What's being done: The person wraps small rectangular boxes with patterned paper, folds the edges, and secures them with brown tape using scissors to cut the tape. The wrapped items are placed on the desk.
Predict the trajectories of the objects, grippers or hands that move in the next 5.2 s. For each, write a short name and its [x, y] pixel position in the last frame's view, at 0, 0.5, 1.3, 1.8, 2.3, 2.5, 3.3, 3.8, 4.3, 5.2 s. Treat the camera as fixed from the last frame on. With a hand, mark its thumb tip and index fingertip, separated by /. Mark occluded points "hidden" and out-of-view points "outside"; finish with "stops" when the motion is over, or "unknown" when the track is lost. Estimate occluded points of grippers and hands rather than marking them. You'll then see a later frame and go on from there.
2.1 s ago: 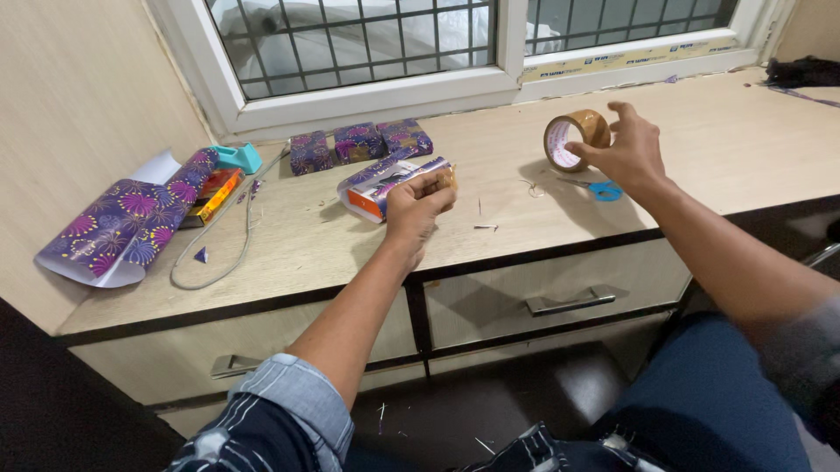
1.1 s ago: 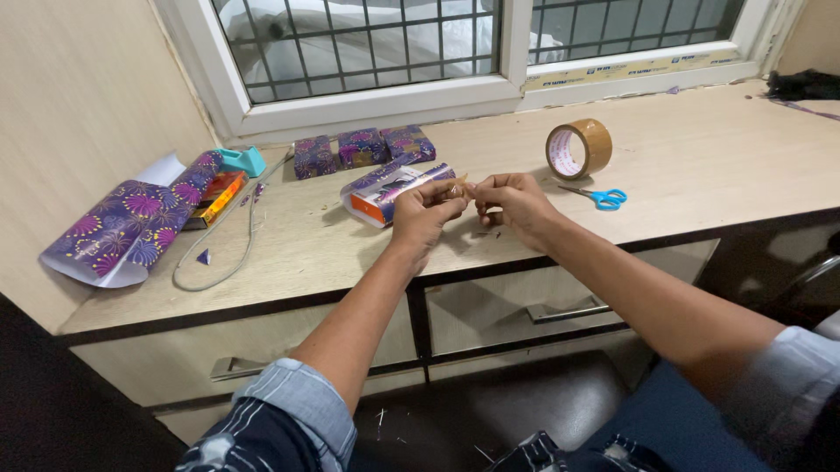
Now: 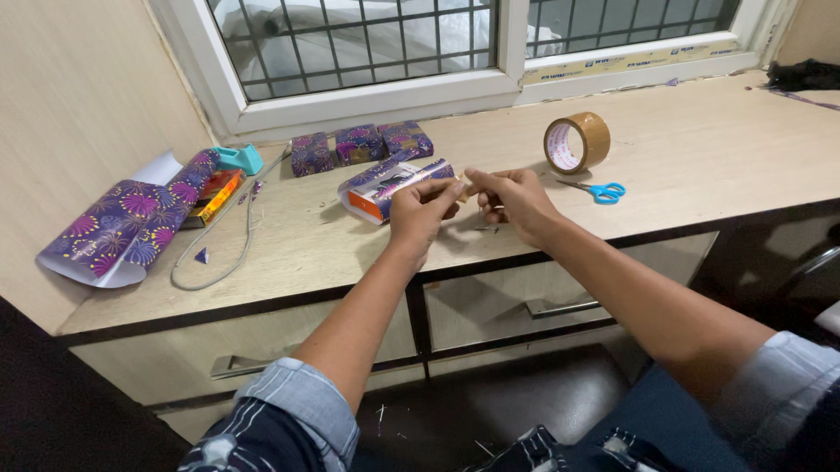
box partly wrapped in purple patterned paper: [390, 186] [390, 186] [390, 186] [390, 186] [390, 186] [395, 187] [408, 196] [421, 198] [422, 197] [443, 203]
small piece of brown tape: [463, 190] [458, 191] [470, 198] [475, 181] [476, 144] [468, 129] [443, 142] [455, 135] [464, 134] [489, 125]
left hand: [459, 184]/[461, 183] [454, 178]/[456, 177] [466, 186]/[464, 190] [450, 178]/[447, 184] [390, 168]/[367, 152] [356, 170]/[338, 148] [398, 213]/[394, 187] [408, 210]/[420, 194] [414, 206]/[424, 188] [436, 205]/[432, 201]
right hand: [472, 173]/[469, 194] [476, 166]/[468, 185] [470, 180]/[470, 183] [488, 164]/[481, 173] [473, 198]/[485, 140] [451, 205]/[481, 121] [449, 199]/[443, 134] [458, 195]/[460, 126] [467, 199]/[470, 127] [468, 186]/[496, 122]

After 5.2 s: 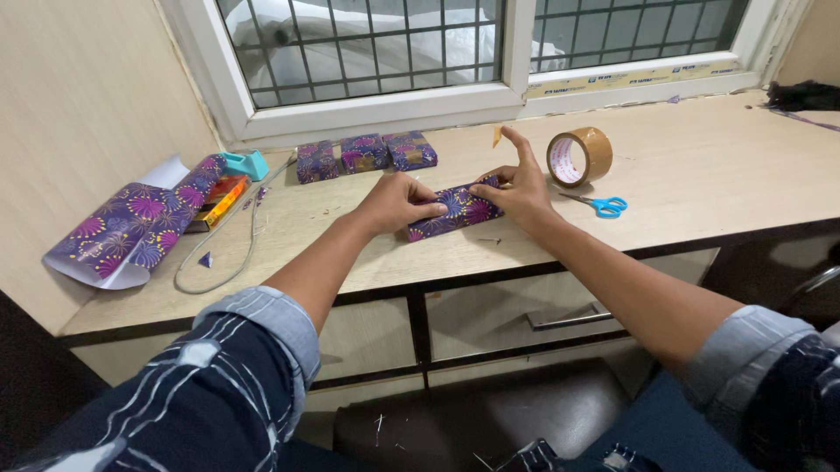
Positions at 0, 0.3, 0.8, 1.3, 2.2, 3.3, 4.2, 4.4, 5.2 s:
small piece of brown tape: [496, 135] [494, 149] [514, 154] [520, 156] [515, 162] [508, 151] [512, 157] [516, 124] [459, 136]
left hand: [443, 212]/[439, 208] [440, 214]/[444, 183] [445, 211]/[449, 195] [447, 212]/[451, 195] [442, 212]/[448, 197] [443, 211]/[449, 196] [442, 214]/[450, 198] [442, 211]/[447, 184] [437, 203]/[442, 180]
right hand: [474, 194]/[503, 132] [473, 196]/[501, 140] [490, 195]/[519, 148] [507, 204]/[526, 148] [507, 210]/[520, 151] [505, 203]/[513, 144] [509, 197]/[518, 150] [505, 187]/[522, 126] [462, 206]/[468, 135]

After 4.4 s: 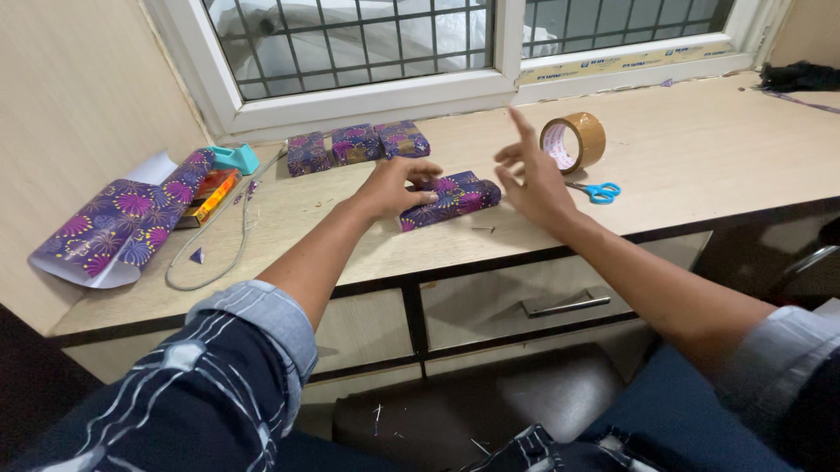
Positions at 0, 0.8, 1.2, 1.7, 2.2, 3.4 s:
small piece of brown tape: [508, 110] [450, 124] [449, 132] [460, 127] [489, 133] [447, 181]
right hand: [499, 175]/[514, 112] [455, 195]/[459, 122] [458, 195]/[457, 127] [463, 190]/[470, 125] [487, 162]/[494, 128] [453, 172]/[453, 173]

